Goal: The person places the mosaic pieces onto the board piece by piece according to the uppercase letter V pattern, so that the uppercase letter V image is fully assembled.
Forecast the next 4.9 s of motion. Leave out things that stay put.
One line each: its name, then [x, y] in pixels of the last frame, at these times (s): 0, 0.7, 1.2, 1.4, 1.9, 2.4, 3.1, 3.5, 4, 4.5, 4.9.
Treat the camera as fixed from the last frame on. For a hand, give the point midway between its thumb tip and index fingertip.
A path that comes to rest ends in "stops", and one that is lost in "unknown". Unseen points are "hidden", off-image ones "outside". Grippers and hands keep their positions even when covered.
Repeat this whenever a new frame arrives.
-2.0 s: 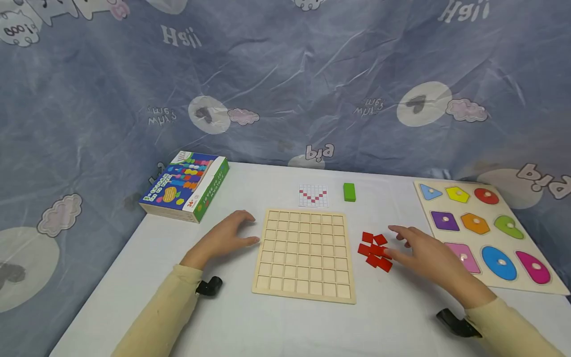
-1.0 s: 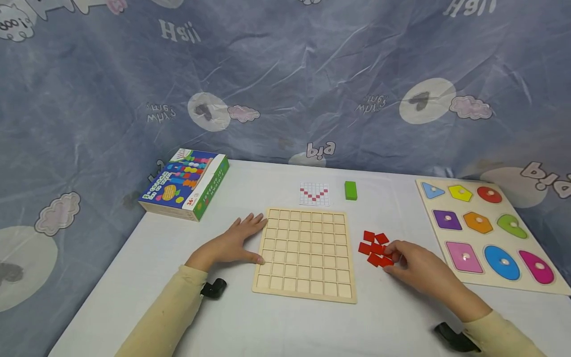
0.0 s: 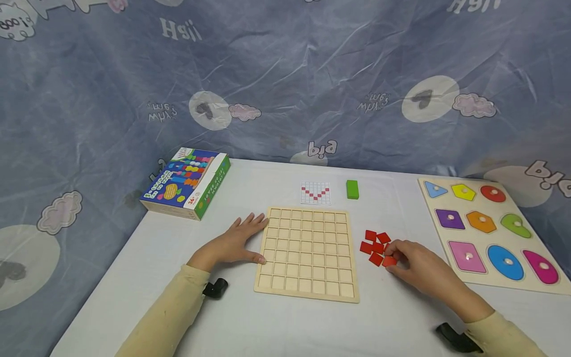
red square mosaic tile: [389, 262] [387, 259] [384, 254] [379, 250] [370, 248] [353, 249] [334, 252] [325, 256] [313, 263] [306, 268] [304, 270]
right hand: [393, 265] [391, 261] [388, 254] [386, 251] [378, 249] [360, 250] [340, 253] [331, 255] [319, 263] [312, 269] [311, 271]

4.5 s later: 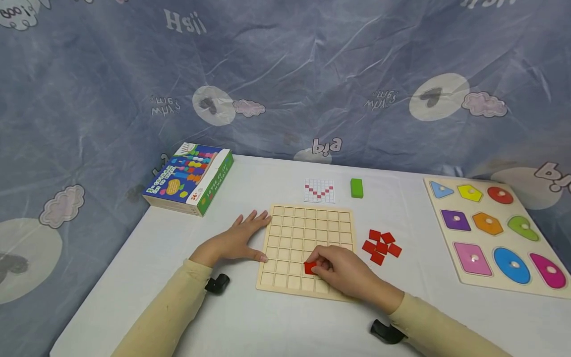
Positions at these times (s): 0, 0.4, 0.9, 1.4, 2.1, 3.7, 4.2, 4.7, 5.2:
right hand: [316, 268] [314, 270] [314, 271] [313, 271] [313, 270] [350, 265] [373, 257] [380, 256] [382, 257]

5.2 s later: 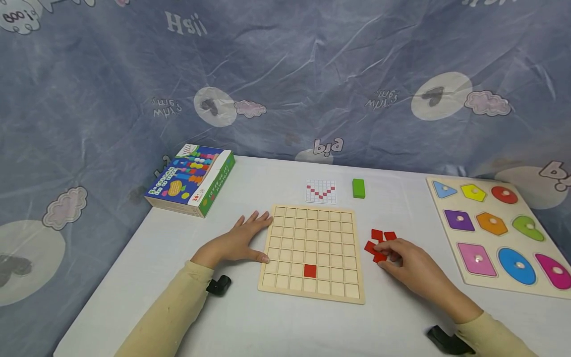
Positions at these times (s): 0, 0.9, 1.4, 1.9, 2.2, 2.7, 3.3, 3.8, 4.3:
red square mosaic tile: [379, 257] [380, 257] [378, 257] [372, 249] [368, 248] [353, 249] [335, 249] [322, 251] [312, 252]
right hand: [384, 258] [384, 260] [383, 260] [378, 251] [374, 250] [360, 249] [343, 250] [330, 251] [318, 252]

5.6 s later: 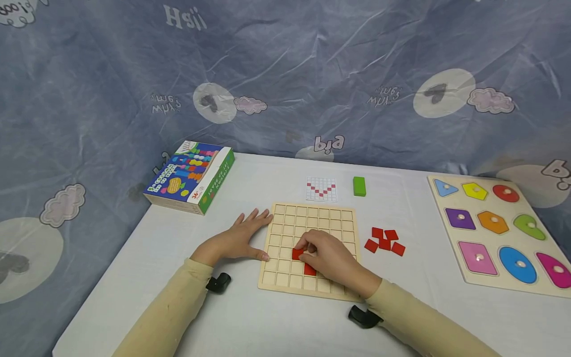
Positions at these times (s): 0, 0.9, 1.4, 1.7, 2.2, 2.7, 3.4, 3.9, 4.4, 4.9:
right hand: [305, 255] [303, 255] [303, 255] [304, 254] [309, 254] [316, 255] [338, 253] [360, 247] [375, 245] [377, 245]

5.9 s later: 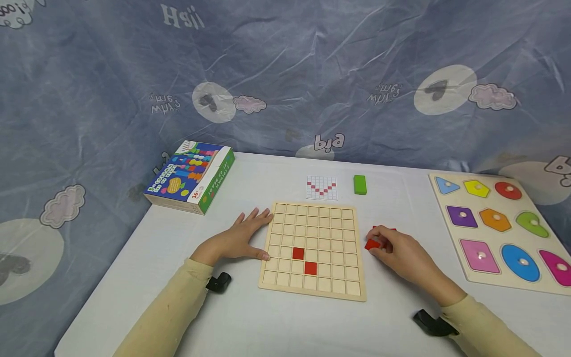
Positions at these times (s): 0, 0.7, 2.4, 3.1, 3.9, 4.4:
red square mosaic tile: [372, 244] [370, 245] [342, 240] [322, 239] [300, 237] [294, 239]
right hand: [377, 247] [377, 243] [349, 240] [327, 239] [307, 235] [300, 237]

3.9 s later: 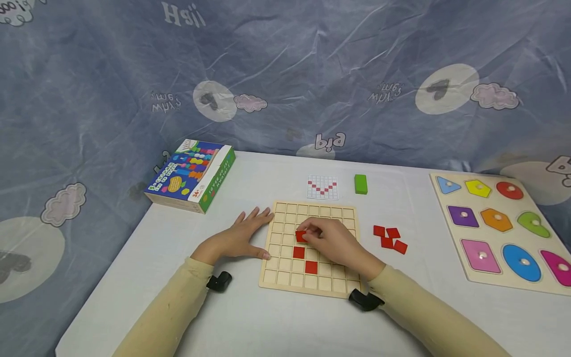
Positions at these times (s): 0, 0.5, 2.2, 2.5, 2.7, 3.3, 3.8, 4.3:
red square mosaic tile: [301, 236] [294, 238] [288, 239] stops
right hand: [308, 234] [300, 236] [292, 239] [292, 239] [292, 239] [293, 238] [301, 240] [311, 244]

